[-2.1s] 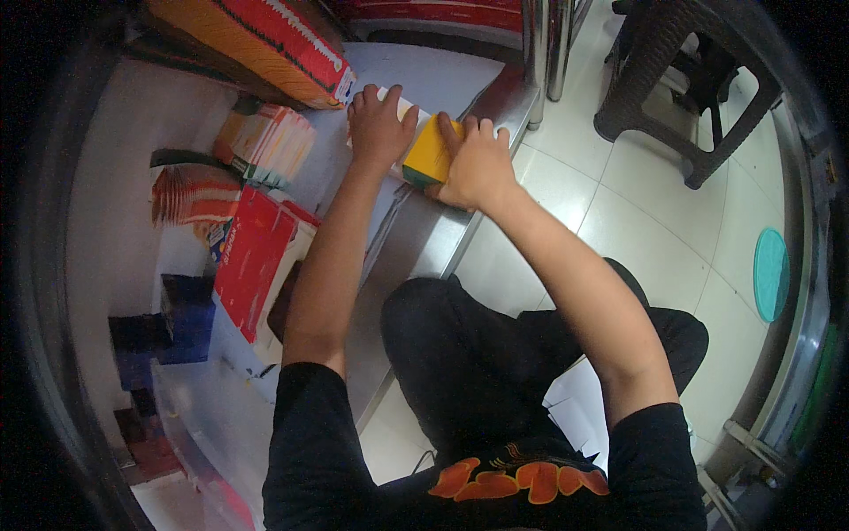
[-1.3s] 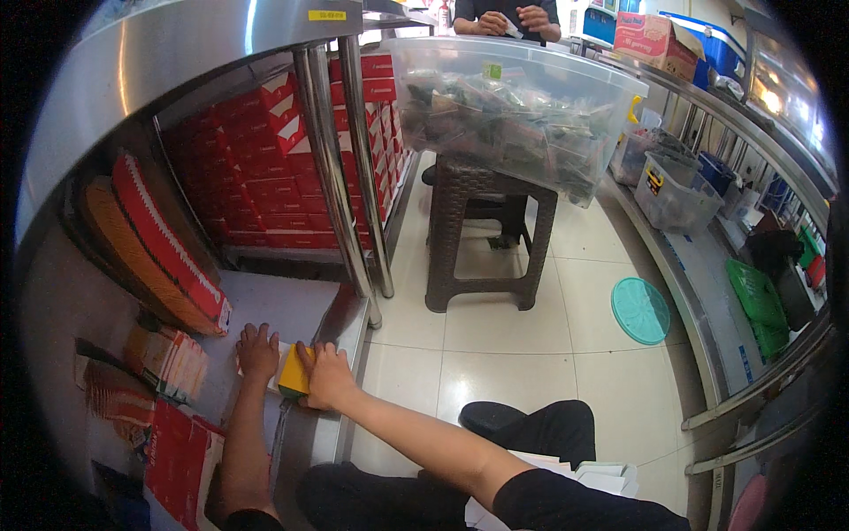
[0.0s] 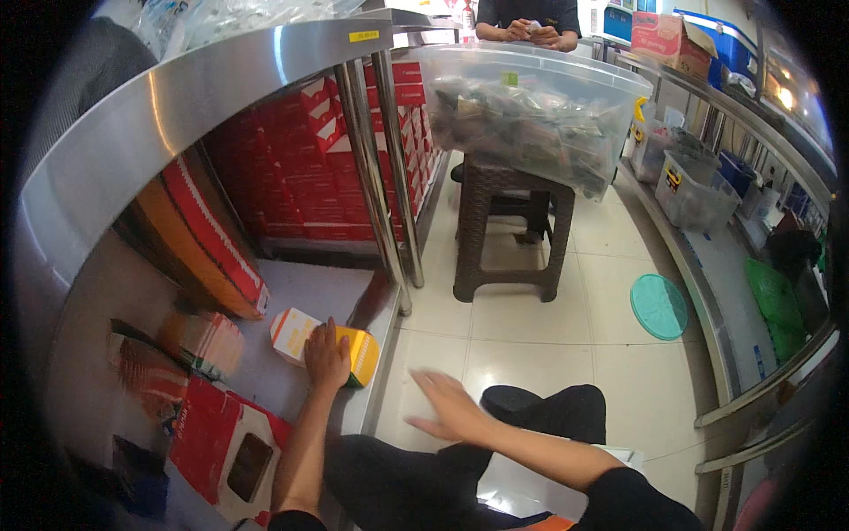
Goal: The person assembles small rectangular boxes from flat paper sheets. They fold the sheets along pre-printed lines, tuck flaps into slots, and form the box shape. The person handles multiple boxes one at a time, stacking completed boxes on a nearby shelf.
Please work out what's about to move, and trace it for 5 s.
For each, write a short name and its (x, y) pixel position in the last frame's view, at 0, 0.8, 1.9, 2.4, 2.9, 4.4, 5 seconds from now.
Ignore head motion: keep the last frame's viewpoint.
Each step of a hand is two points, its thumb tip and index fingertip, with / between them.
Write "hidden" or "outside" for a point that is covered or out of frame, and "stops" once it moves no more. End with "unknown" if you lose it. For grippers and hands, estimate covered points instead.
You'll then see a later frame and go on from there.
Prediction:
yellow, green and white paper box: (537, 491) (565, 478) (566, 480) (567, 406) (479, 394) (508, 267) (435, 342)
left hand: (345, 340)/(330, 322) (522, 377)/(518, 361) (511, 498)/(488, 460) (524, 466)/(476, 419) (479, 363)/(455, 356) (507, 368)/(496, 326) (456, 324)/(458, 325)
right hand: (410, 421)/(412, 376) (537, 492)/(536, 492) (526, 493)/(528, 488) (591, 447)/(583, 433) (521, 392)/(519, 382) (527, 362)/(531, 336) (510, 363)/(504, 351)

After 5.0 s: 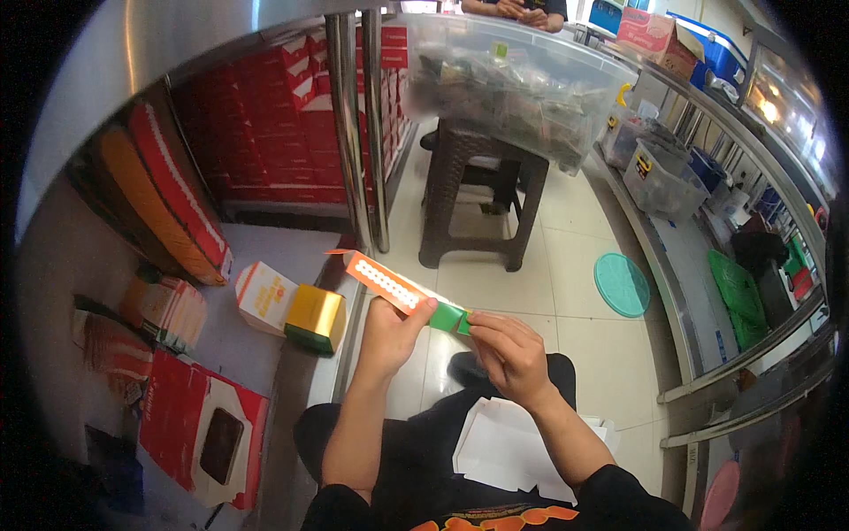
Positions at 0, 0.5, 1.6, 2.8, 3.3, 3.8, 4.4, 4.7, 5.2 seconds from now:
yellow, green and white paper box: (414, 297) (402, 329) (434, 284) (464, 348) (453, 342) (425, 283) (475, 332) (486, 352) (482, 334)
left hand: (431, 281)/(433, 283) (467, 327)/(461, 308) (460, 304)/(452, 276) (452, 296)/(437, 285) (474, 317)/(473, 309) (442, 303)/(441, 292) (455, 304)/(457, 294) (470, 318)/(462, 323) (490, 321)/(471, 327)
right hand: (486, 321)/(480, 308) (485, 311)/(479, 306) (467, 332)/(484, 295) (513, 315)/(503, 313) (494, 314)/(490, 304) (470, 333)/(480, 290) (494, 308)/(496, 295) (486, 331)/(487, 325) (500, 326)/(496, 329)

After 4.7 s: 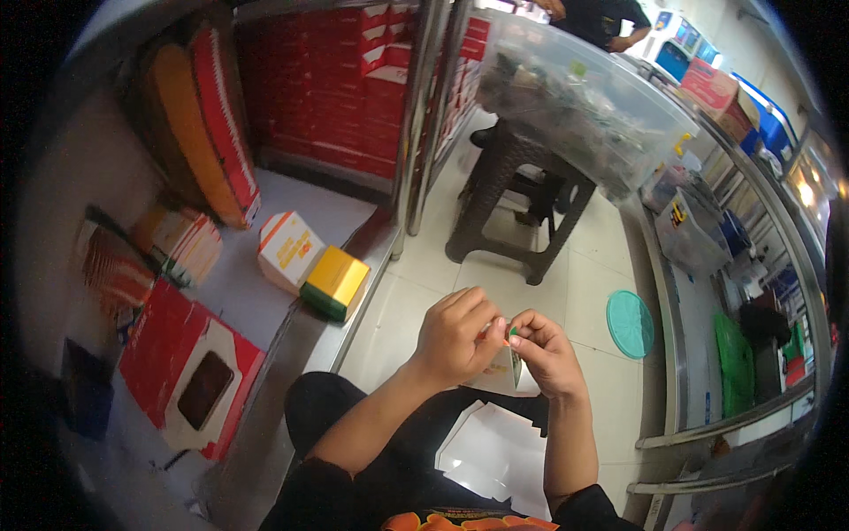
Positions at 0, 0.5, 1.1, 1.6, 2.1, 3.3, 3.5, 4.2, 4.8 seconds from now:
yellow, green and white paper box: (504, 358) (503, 340) (534, 334) (478, 252) (461, 238) (480, 272) (488, 259) (481, 312) (453, 308)
left hand: (499, 322)/(490, 325) (516, 330)/(495, 331) (542, 334)/(537, 318) (481, 301)/(428, 228) (470, 281)/(430, 222) (488, 308)/(442, 243) (486, 291)/(445, 230) (504, 309)/(501, 291) (487, 293)/(489, 278)
right hand: (509, 338)/(509, 333) (520, 337)/(515, 338) (536, 323)/(532, 295) (508, 284)/(516, 249) (485, 301)/(486, 290) (496, 306)/(505, 280) (502, 303)/(508, 277) (533, 295)/(531, 285) (495, 305)/(496, 283)

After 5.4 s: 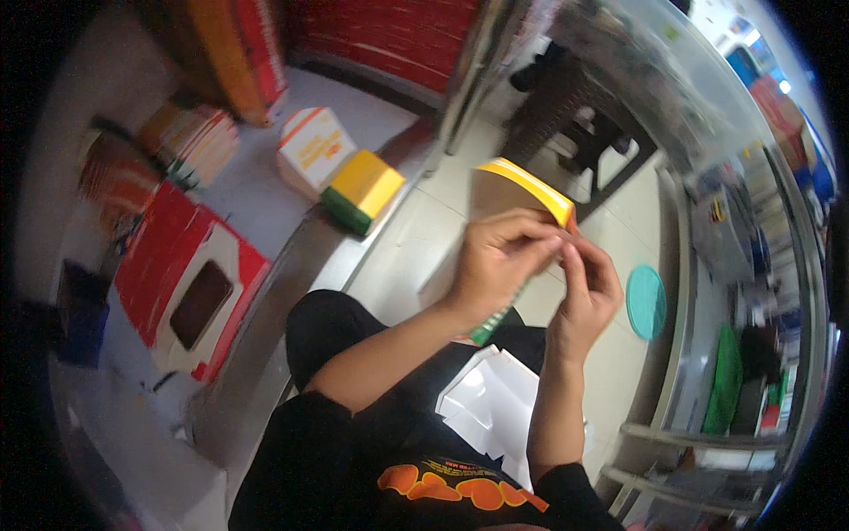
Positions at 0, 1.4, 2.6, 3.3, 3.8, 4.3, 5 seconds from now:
yellow, green and white paper box: (515, 239) (488, 192) (335, 168) (326, 187) (332, 167) stops
yellow, green and white paper box: (496, 409) (496, 409) (496, 409) (496, 409) (535, 418) (542, 416) (625, 324)
left hand: (558, 245)/(561, 238) (453, 172)/(444, 171) (318, 139)/(302, 121) (317, 153)/(315, 145) (300, 89)/(294, 77) (465, 318)/(460, 321) (580, 286)/(579, 250)
right hand: (566, 253)/(563, 242) (454, 223)/(521, 177) (334, 212)/(346, 152) (321, 212)/(339, 152) (472, 421)/(488, 390) (504, 433)/(507, 425) (613, 338)/(623, 326)

